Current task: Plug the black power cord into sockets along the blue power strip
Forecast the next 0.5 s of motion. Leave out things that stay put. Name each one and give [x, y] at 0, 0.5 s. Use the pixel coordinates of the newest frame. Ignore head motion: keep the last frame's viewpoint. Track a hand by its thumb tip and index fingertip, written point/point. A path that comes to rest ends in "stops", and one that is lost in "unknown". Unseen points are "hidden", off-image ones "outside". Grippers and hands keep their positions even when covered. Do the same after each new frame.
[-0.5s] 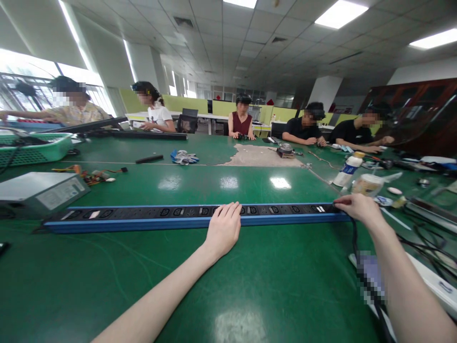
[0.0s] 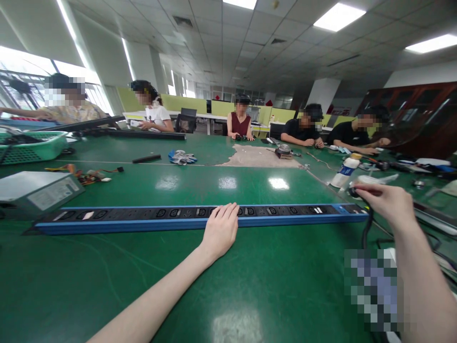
black power cord: [365, 241] [364, 254]
right hand: [356, 191]/[359, 189] [343, 205]/[344, 203]

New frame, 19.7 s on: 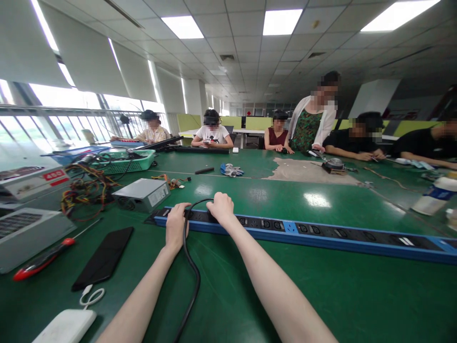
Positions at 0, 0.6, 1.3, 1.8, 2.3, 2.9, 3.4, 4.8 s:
black power cord: [193, 264] [191, 262] [191, 260] [191, 258] [192, 255] [192, 258] [197, 258] [200, 254]
right hand: [212, 204]/[215, 202] [206, 209]/[215, 212] [207, 208]/[214, 213] [210, 204]/[213, 210] [212, 194]/[213, 204] [220, 201]/[222, 212] [219, 208]/[226, 214] [224, 196]/[225, 203]

